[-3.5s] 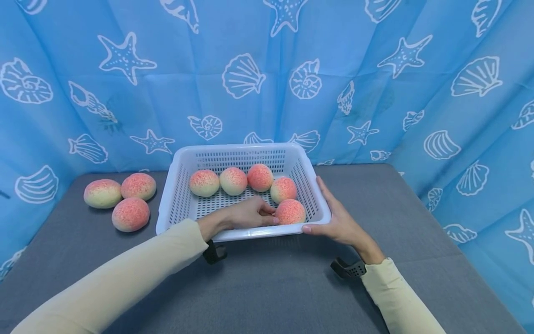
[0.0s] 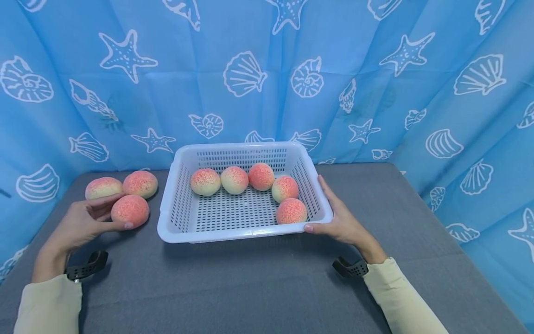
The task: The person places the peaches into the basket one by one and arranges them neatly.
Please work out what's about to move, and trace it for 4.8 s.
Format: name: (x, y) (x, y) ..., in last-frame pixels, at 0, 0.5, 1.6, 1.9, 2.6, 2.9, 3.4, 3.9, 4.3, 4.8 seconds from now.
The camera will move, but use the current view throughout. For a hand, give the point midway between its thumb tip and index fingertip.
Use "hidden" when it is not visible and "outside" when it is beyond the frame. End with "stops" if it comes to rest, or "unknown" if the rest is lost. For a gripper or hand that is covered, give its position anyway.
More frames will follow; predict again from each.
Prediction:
pink and yellow peach: (130, 212) (125, 207) (188, 186) (228, 199) (259, 198) (262, 199) stops
left hand: (132, 207) (124, 203) (191, 188) (229, 198) (263, 195) (268, 196) (268, 199) (268, 200) (266, 206) (267, 199)

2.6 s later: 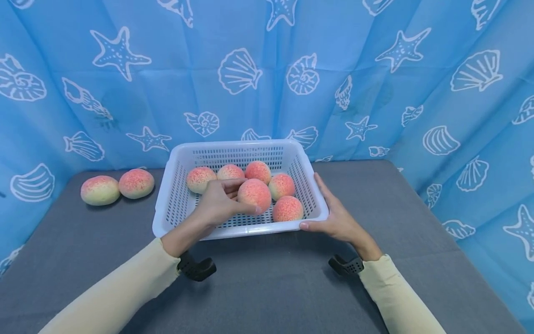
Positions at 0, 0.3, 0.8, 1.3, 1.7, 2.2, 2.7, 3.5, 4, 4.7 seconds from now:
left hand: (258, 193) (264, 194) (264, 197) (264, 199) (262, 204) (264, 197) (261, 197) (264, 199) (262, 201) (253, 186)

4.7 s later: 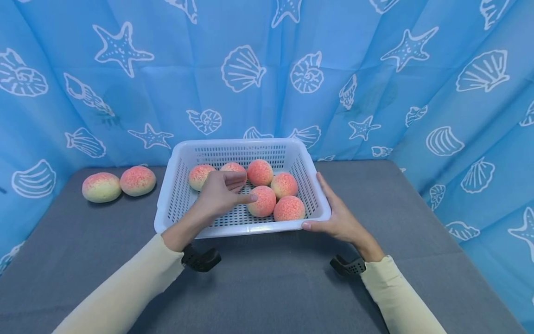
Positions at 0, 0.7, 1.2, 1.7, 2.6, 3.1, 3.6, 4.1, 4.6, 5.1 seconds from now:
yellowish peach with pink blush: (102, 187) (102, 187) (102, 187) (102, 187) (97, 186) (125, 148) (225, 184) (227, 190) (231, 196) (231, 196)
left hand: (256, 185) (241, 194) (202, 169) (93, 160) (106, 183) (134, 147) (228, 181) (234, 189) (239, 197) (237, 197)

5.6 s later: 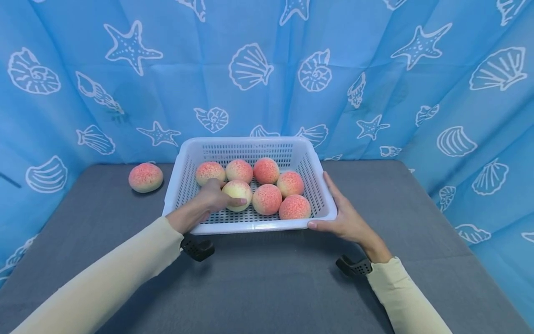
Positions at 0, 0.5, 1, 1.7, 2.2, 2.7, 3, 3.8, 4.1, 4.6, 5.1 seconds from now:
left hand: (243, 194) (242, 196) (242, 195) (242, 196) (244, 193) (241, 191) (241, 192) (223, 184) (227, 190) (198, 173) (135, 159)

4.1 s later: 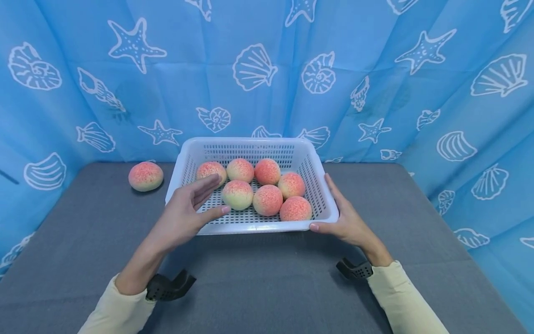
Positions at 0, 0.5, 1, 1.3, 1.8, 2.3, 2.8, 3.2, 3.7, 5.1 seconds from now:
pink and yellow peach: (146, 176) (146, 176) (146, 176) (146, 176) (146, 176) (143, 167) (161, 154) (207, 179) (217, 204) (216, 208)
left hand: (230, 191) (200, 174) (137, 158) (133, 166) (145, 174) (141, 167) (161, 153) (205, 178) (222, 199) (221, 214)

